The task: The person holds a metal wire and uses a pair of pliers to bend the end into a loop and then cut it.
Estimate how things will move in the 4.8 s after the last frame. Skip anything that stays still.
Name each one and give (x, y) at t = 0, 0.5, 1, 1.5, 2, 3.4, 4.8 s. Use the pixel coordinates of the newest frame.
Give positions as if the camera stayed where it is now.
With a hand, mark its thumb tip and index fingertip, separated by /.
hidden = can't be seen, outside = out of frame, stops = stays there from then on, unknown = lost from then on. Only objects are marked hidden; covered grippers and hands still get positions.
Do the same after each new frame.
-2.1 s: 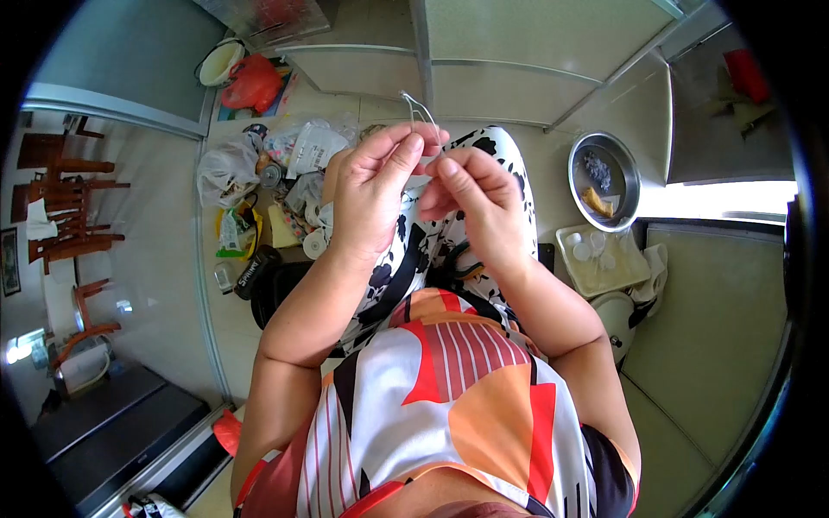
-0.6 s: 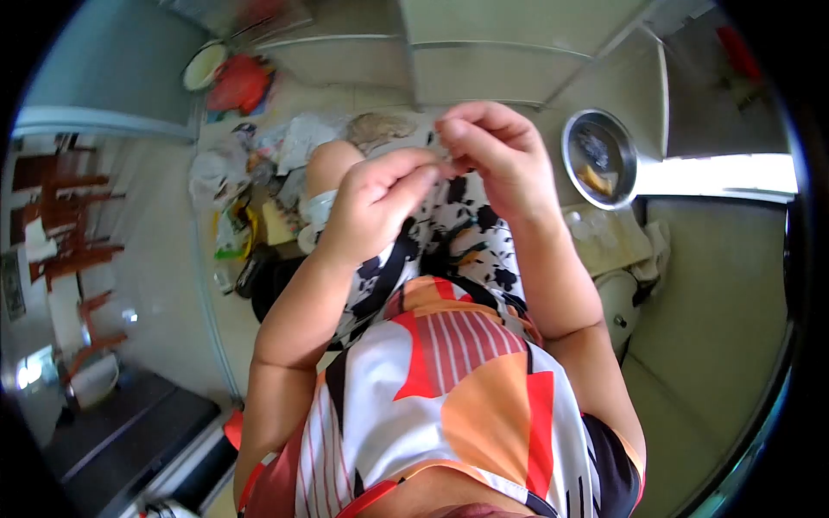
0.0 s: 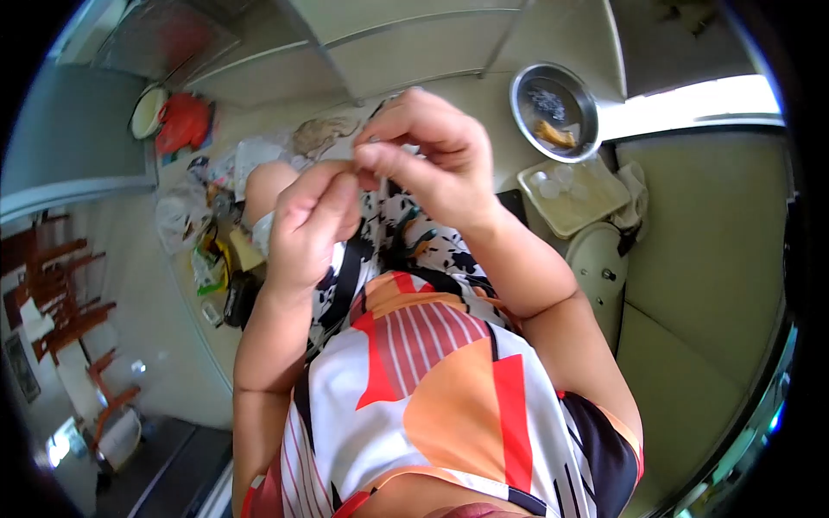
thin metal wire: (361, 162) (201, 171) (259, 194) (313, 217) (330, 218) (291, 199) (311, 220)
pliers with green and yellow handles: hidden hidden (401, 217) (394, 219) (380, 217) (337, 227) (363, 209)
left hand: (343, 180)/(368, 180) (203, 199)/(221, 197) (192, 245)/(208, 236) (307, 234)/(318, 234) (320, 233)/(324, 234) (294, 209)/(305, 204) (304, 234)/(310, 239)
right hand: (366, 155)/(367, 148) (405, 255)/(405, 247) (437, 268)/(416, 247) (417, 280)/(388, 247) (405, 274)/(378, 249) (367, 284)/(352, 259) (400, 266)/(370, 240)

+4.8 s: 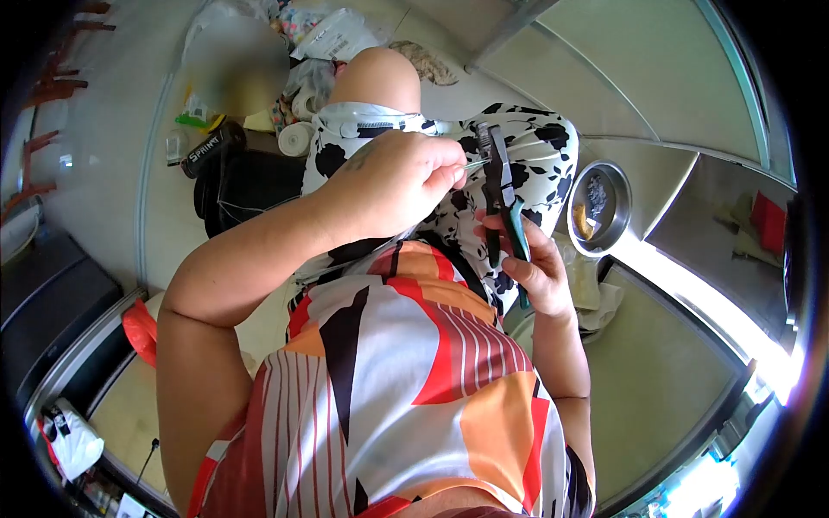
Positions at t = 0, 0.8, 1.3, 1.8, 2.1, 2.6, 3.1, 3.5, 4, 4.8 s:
thin metal wire: (471, 166) (454, 161) (461, 157) (461, 124) (454, 136) (462, 133) (458, 123) (455, 97) (456, 98) (451, 147)
pliers with green and yellow handles: (501, 192) (490, 189) (491, 189) (492, 157) (502, 150) (510, 147) (488, 168) (483, 142) (476, 135) (484, 150)
left hand: (454, 172)/(447, 179) (440, 169)/(434, 175) (441, 165)/(437, 170) (441, 134)/(444, 137) (445, 148)/(449, 157) (448, 143)/(451, 143) (428, 124)/(438, 118) (432, 99)/(445, 95) (440, 111)/(445, 109) (434, 159)/(440, 170)
right hand: (503, 270)/(491, 225) (501, 247)/(496, 213) (482, 231)/(477, 219) (484, 209)/(481, 196) (518, 186)/(529, 153) (516, 183)/(528, 152) (486, 227)/(478, 203) (462, 195)/(457, 184) (456, 185)/(457, 170) (493, 179)/(500, 155)

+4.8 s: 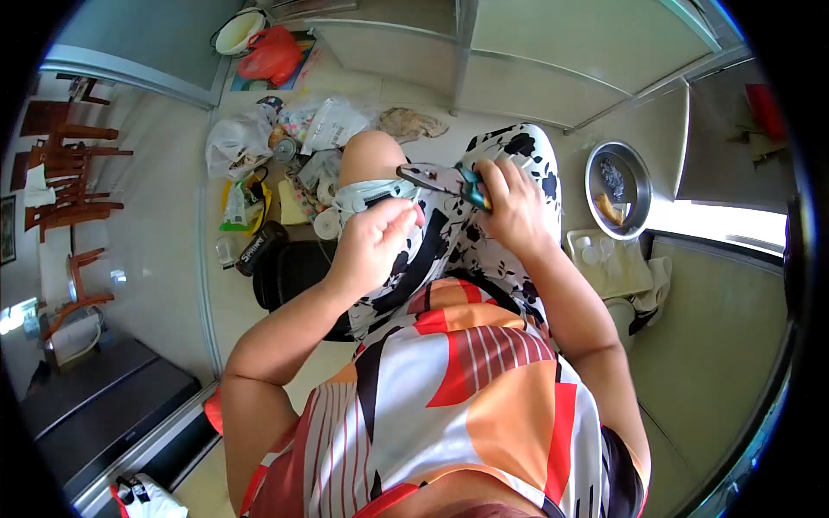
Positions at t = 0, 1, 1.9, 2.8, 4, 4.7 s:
thin metal wire: (417, 196) (415, 179) (416, 194) (405, 191) (400, 176) (388, 171)
pliers with green and yellow handles: (456, 185) (459, 164) (459, 176) (447, 180) (436, 201) (445, 203)
left hand: (408, 209)/(416, 216) (408, 194)/(421, 210) (406, 207)/(417, 213) (396, 212)/(400, 211) (385, 191)/(396, 194) (383, 187)/(397, 187)
right hand: (475, 206)/(469, 184) (494, 172)/(484, 147) (487, 175)/(478, 152) (472, 210)/(465, 188) (437, 250)/(429, 243) (446, 255)/(433, 245)

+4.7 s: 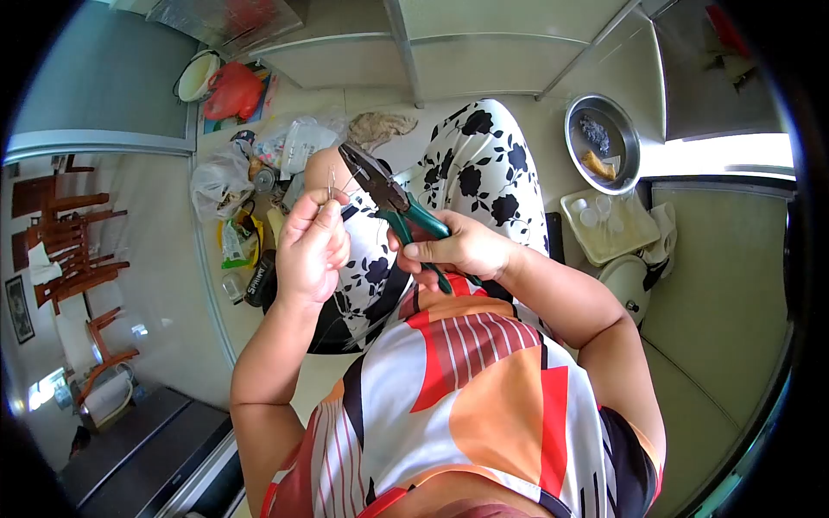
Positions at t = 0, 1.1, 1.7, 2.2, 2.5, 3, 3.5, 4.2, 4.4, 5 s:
thin metal wire: (330, 189) (317, 181) (337, 239) (355, 285) (321, 281) (249, 275) (245, 205) (228, 149) (220, 144) (204, 155)
pliers with green and yellow handles: (395, 205) (475, 239) hidden (384, 177) (321, 206) (402, 138) (444, 260) stops
left hand: (329, 205)/(344, 202) (297, 209)/(307, 200) (296, 206)/(306, 201) (352, 297)/(359, 289) (323, 298)/(334, 293) (256, 288)/(262, 282) (232, 195)/(243, 179) (140, 106)/(149, 94) (128, 102)/(141, 90) (118, 94)/(129, 69)
right hand: (406, 257)/(395, 249) (483, 271)/(478, 252) (780, 229)/(773, 200) (360, 245)/(350, 233) (300, 259)/(309, 261) (383, 207)/(380, 184) (435, 243)/(425, 229) (264, 171)/(258, 173) (261, 156)/(254, 156) (234, 174)/(233, 186)

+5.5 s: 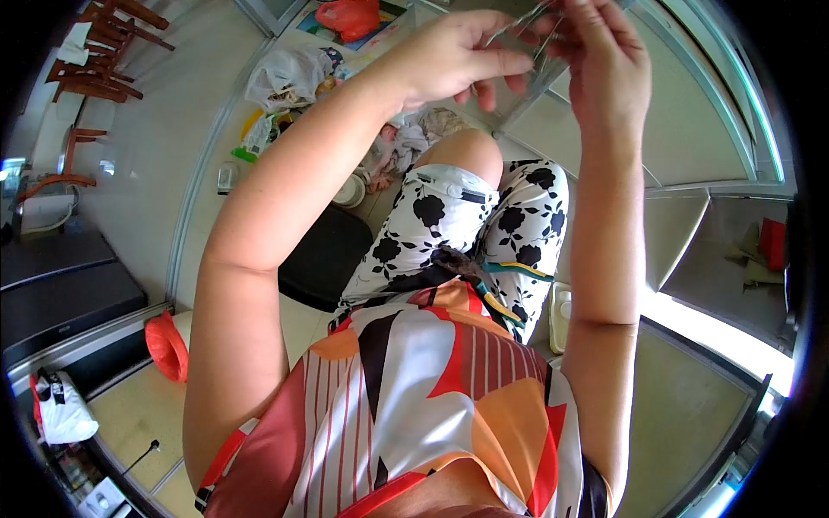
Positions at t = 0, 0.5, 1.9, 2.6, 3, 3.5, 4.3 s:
thin metal wire: (531, 26) outside (631, 78) (599, 143) (666, 177) (582, 164) (521, 181)
left hand: (523, 61)/(529, 63) outside (368, 67)/(388, 64) (483, 147)/(497, 129) (534, 197)/(545, 209) (559, 213)/(572, 193) (528, 194)/(532, 200)

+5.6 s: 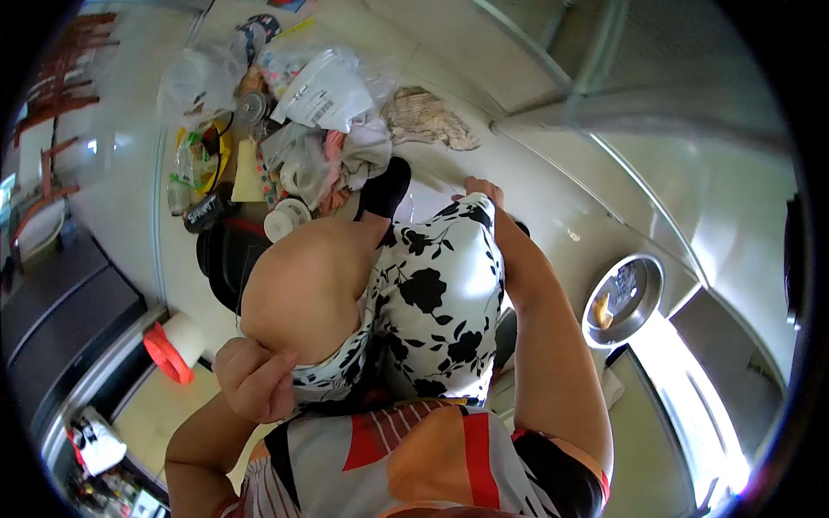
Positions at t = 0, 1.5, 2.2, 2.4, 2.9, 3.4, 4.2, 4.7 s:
thin metal wire: hidden (351, 511) (338, 499) (335, 504) (361, 507) (353, 513) (365, 493) (380, 477)
left hand: (276, 363)/(290, 354) outside outside outside outside/(355, 503) outside/(347, 509) (303, 477)/(318, 471) (286, 474)/(305, 475)
right hand: (468, 189)/(468, 188) (377, 502)/(369, 495) (361, 485)/(376, 477) (355, 503)/(357, 485) (371, 505)/(371, 501) (360, 509)/(371, 513) (435, 508)/(439, 507) (448, 483)/(443, 473)

